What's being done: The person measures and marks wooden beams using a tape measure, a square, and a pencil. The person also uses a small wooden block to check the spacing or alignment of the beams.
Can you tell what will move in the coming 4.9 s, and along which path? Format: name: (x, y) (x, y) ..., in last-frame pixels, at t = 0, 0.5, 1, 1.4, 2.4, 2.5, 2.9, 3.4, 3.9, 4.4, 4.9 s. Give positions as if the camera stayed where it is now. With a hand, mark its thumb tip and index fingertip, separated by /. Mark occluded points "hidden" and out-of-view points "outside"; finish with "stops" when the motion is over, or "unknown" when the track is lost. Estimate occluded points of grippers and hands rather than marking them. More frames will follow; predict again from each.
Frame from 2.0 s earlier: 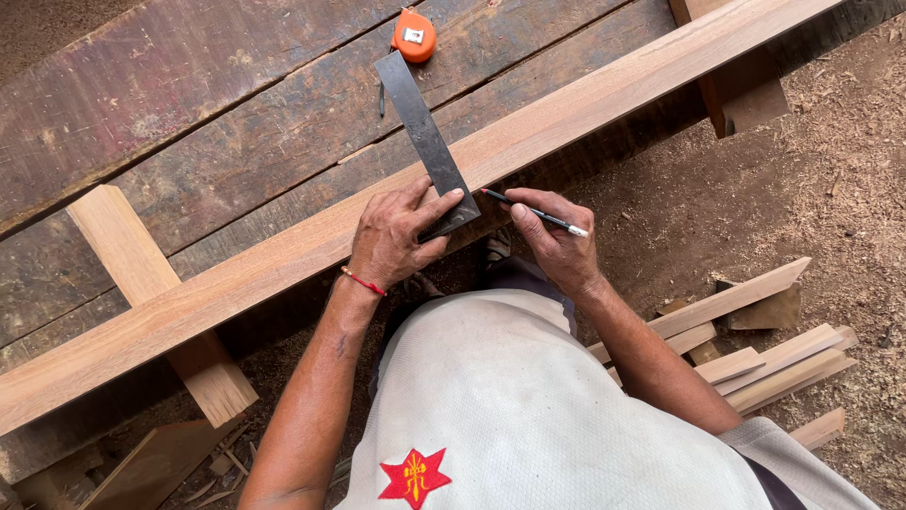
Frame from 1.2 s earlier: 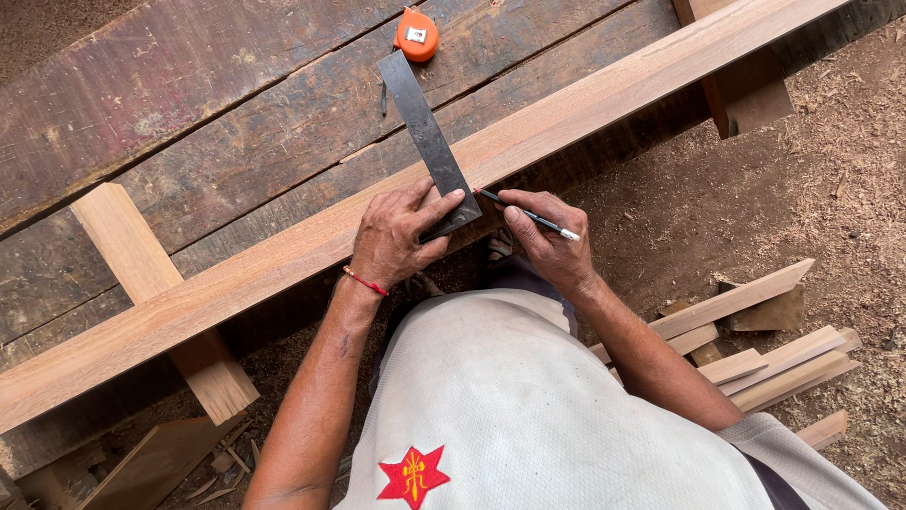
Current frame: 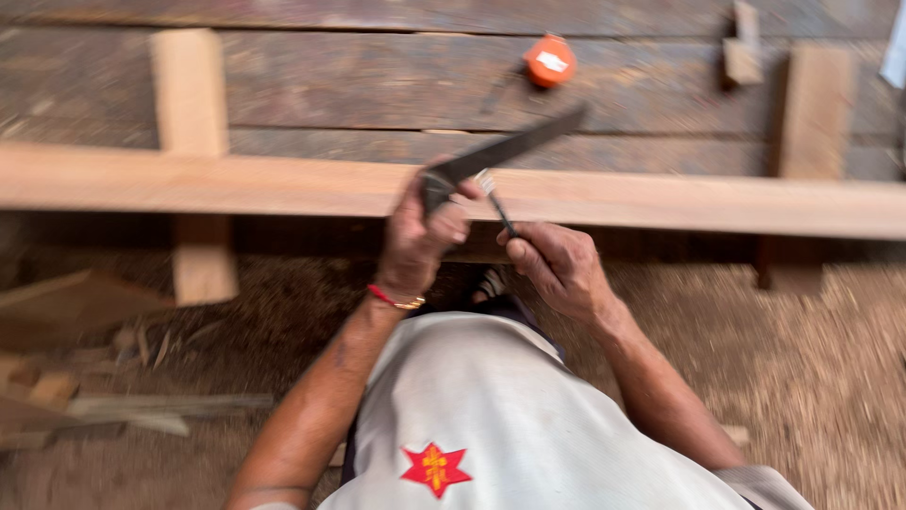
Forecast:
metal try square: (488, 153) (170, 165) (95, 177) (72, 173) (68, 165) (66, 164) (69, 164) (63, 168) (30, 172) stops
black pencil with white end: (497, 204) (214, 252) (93, 288) (32, 295) (19, 274) (21, 273) (12, 254) (20, 296) outside outside outside
left hand: (454, 216)/(448, 160) (185, 218)/(197, 179) (41, 273)/(125, 269) (28, 284)/(32, 270) (14, 260)/(10, 243) (19, 259)/(10, 242) (6, 244)/(5, 225) (17, 288)/(17, 274) outside outside outside
right hand: (509, 246)/(506, 237) (242, 246)/(244, 207) (159, 240)/(152, 209) (141, 232)/(124, 202) (146, 230)/(122, 203) (145, 232)/(120, 204) (146, 233)/(124, 205) (139, 231)/(117, 204) (110, 236)/(88, 210) stops

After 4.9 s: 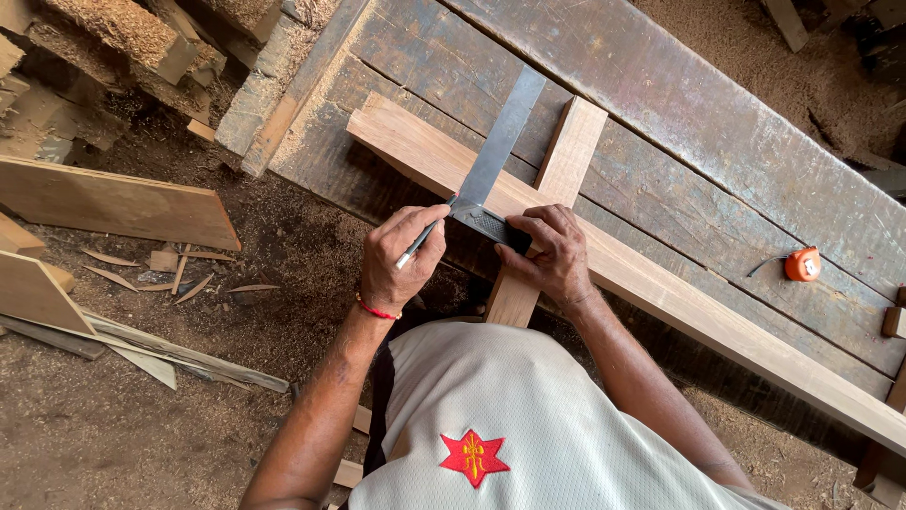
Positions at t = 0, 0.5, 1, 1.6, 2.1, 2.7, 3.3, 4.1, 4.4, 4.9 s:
metal try square: (488, 164) (489, 164) (501, 184) (586, 254) (666, 321) (665, 316) (580, 380) (534, 412) (506, 403) (431, 403)
black pencil with white end: (423, 235) (422, 231) (426, 266) (545, 302) (661, 337) (685, 391) (595, 419) (534, 438) (506, 429) (480, 430)
long pale wooden beam: (701, 326) (701, 326) (701, 326) (777, 406) (829, 424) (765, 399) (755, 387) (717, 312) (720, 308) (736, 343)
long pale wooden beam: (709, 309) (709, 309) (709, 309) (796, 388) (857, 402) (791, 355) (678, 205) stops
left hand: (438, 221)/(440, 205) (440, 213)/(445, 199) (448, 259)/(461, 258) (561, 290)/(554, 275) (686, 325)/(668, 319) (705, 365)/(687, 342) (627, 383)/(604, 381) (561, 398)/(552, 398) (534, 398)/(530, 399) (481, 394)/(494, 386)
right hand: (499, 247)/(511, 220) (500, 248)/(512, 222) (512, 258)/(526, 230) (689, 373)/(719, 347) (797, 426)/(819, 402) (777, 354)/(785, 347) (753, 384)/(783, 345) (763, 346)/(757, 305) (752, 325)/(773, 316) (717, 327)/(705, 306)

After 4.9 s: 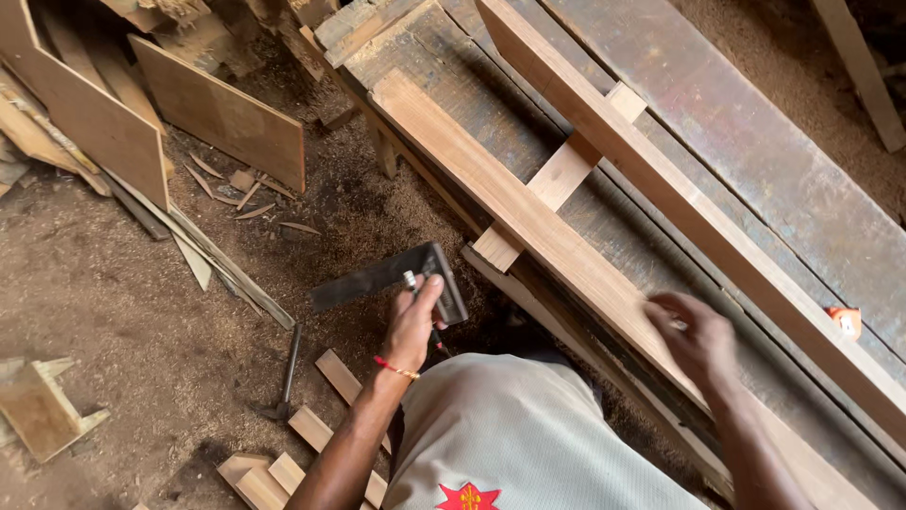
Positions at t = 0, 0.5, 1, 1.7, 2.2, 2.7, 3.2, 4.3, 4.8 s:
metal try square: (396, 273) (471, 218) (474, 216) (469, 208) (469, 213) (470, 214) (458, 217) (444, 201) (448, 196)
black pencil with white end: (425, 312) (453, 266) (427, 207) (445, 198) (448, 203) (452, 197) (385, 246) (412, 177) (426, 175)
long pale wooden beam: (665, 344) (617, 353) stops
left hand: (434, 280)/(448, 288) (459, 237)/(477, 247) (443, 202)/(439, 196) (458, 197)/(456, 182) (460, 203)/(458, 188) (463, 196)/(464, 183) (401, 242)/(404, 234) (425, 177)/(428, 165) (439, 172)/(441, 162)
right hand: (645, 311)/(646, 302) (515, 238)/(519, 225) (514, 217)/(514, 200) (509, 231)/(497, 197) (511, 241)/(494, 202) (509, 248)/(492, 201) (510, 237)/(493, 198) (489, 222)/(474, 185) (489, 220)/(474, 179)

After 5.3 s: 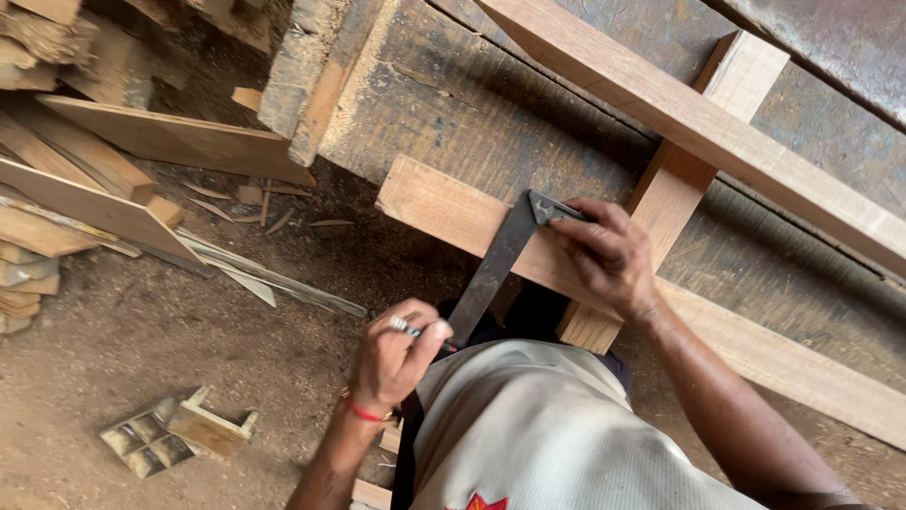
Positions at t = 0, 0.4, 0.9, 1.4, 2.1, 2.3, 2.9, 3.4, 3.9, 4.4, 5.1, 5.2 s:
metal try square: (505, 251) (503, 322) (508, 378) (747, 471) (852, 394) (870, 390) (863, 395) stops
black pencil with white end: (422, 334) (490, 338) (618, 394) outside (827, 485) outside outside outside outside outside (902, 429) (898, 430)
left hand: (435, 323)/(442, 326) (500, 334)/(524, 305) (501, 359)/(491, 334) (709, 471)/(725, 477) (821, 366)/(855, 339) (837, 367)/(877, 352) (828, 416)/(872, 374) (824, 410)/(874, 371) (824, 412)/(870, 370) (813, 402)/(869, 366) (816, 397)/(878, 366) (817, 397)/(879, 366)
right hand: (562, 239)/(555, 223) (519, 362)/(517, 345) (621, 421)/(608, 415) outside (810, 457)/(808, 456) outside (903, 414)/(891, 403) (898, 413)/(898, 405) (905, 416)/outside (895, 407)/(898, 397) (887, 403)/(892, 393) (883, 404)/(890, 394)

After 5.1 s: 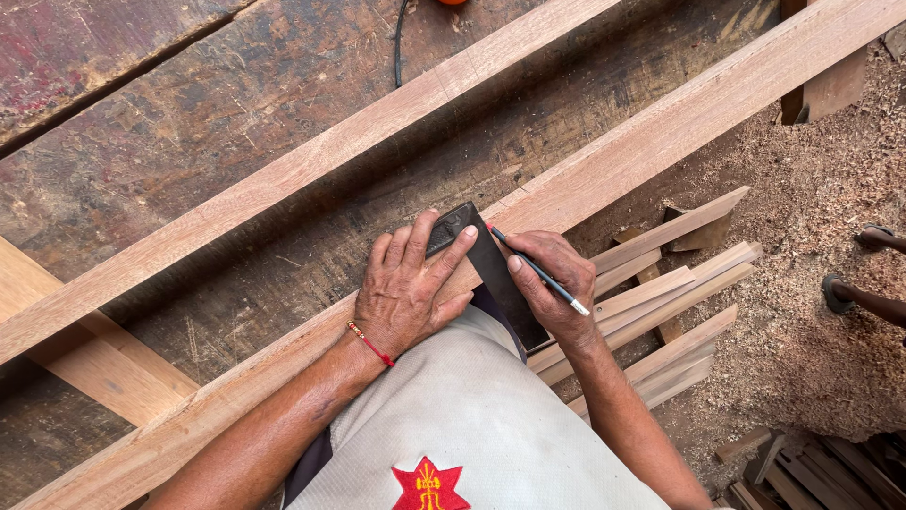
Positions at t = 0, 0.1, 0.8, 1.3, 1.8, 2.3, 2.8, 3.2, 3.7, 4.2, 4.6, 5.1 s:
metal try square: (490, 262) (490, 263) (495, 260) (503, 260) (508, 260) (509, 261) (511, 260) (519, 243) (578, 224) (453, 269) (432, 258) (430, 255)
black pencil with white end: (539, 271) (540, 272) (570, 267) (587, 308) (575, 263) (566, 267) (584, 288) (568, 310) (614, 307) (517, 326) (534, 278) (483, 266)
long pale wooden beam: (512, 221) (512, 221) (512, 221) (512, 221) (512, 221) (512, 221) (512, 221) (512, 221) (493, 226) (468, 197) stops
left hand: (470, 302)/(472, 233) (470, 301)/(473, 232) (475, 301)/(476, 229) (481, 299)/(484, 230) (494, 304)/(491, 233) (493, 302)/(491, 231) (496, 299)/(494, 229) (497, 320)/(480, 226) (431, 292)/(448, 223) (417, 268)/(412, 213) (398, 268)/(410, 226) (402, 277)/(408, 226)
right hand: (508, 260)/(511, 239) (509, 262)/(510, 241) (538, 259)/(537, 241) (558, 304)/(551, 289) (541, 246)/(545, 239) (535, 253)/(536, 235) (549, 271)/(543, 262) (547, 282)/(536, 284) (589, 280)/(574, 282) (486, 305)/(479, 310) (517, 263)/(503, 245) (457, 252)/(455, 230)

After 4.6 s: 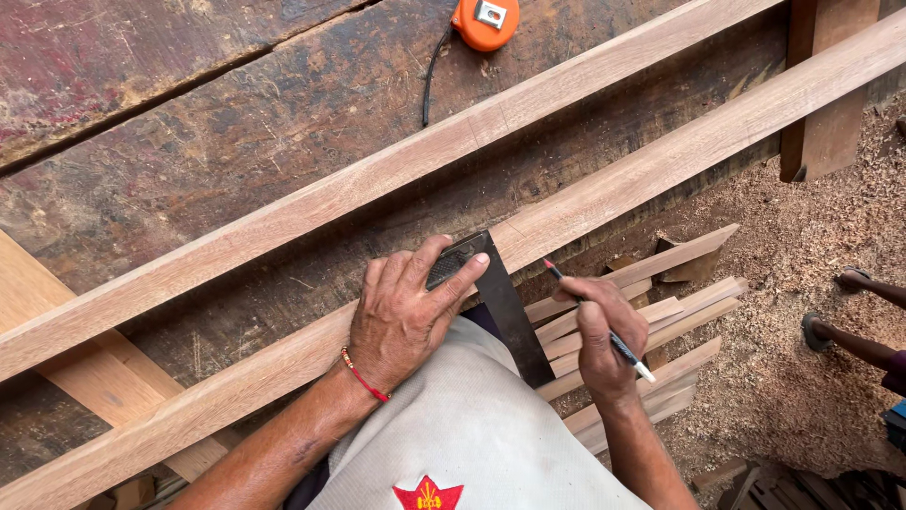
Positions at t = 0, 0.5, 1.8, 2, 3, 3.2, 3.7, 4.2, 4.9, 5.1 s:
metal try square: (503, 295) (497, 291) (500, 286) (501, 285) (503, 286) (507, 288) (537, 282) (538, 285) (568, 232) (723, 214)
black pencil with white end: (600, 320) (554, 307) (556, 305) (559, 301) (591, 307) (617, 299) (602, 294) (596, 295) (614, 317) (721, 307)
left hand: (464, 301)/(485, 263) (465, 310)/(481, 261) (467, 300)/(485, 256) (468, 301)/(487, 256) (467, 297)/(484, 255) (475, 297)/(491, 258) (507, 293)/(522, 250) (502, 296)/(522, 252) (567, 267)/(603, 213) (634, 231)/(668, 149)
right hand: (585, 305)/(567, 285) (528, 290)/(527, 269) (528, 294)/(525, 272) (532, 293)/(527, 271) (555, 300)/(549, 290) (581, 285)/(578, 277) (571, 279)/(569, 260) (563, 283)/(560, 266) (594, 282)/(576, 290) (714, 262)/(689, 264)

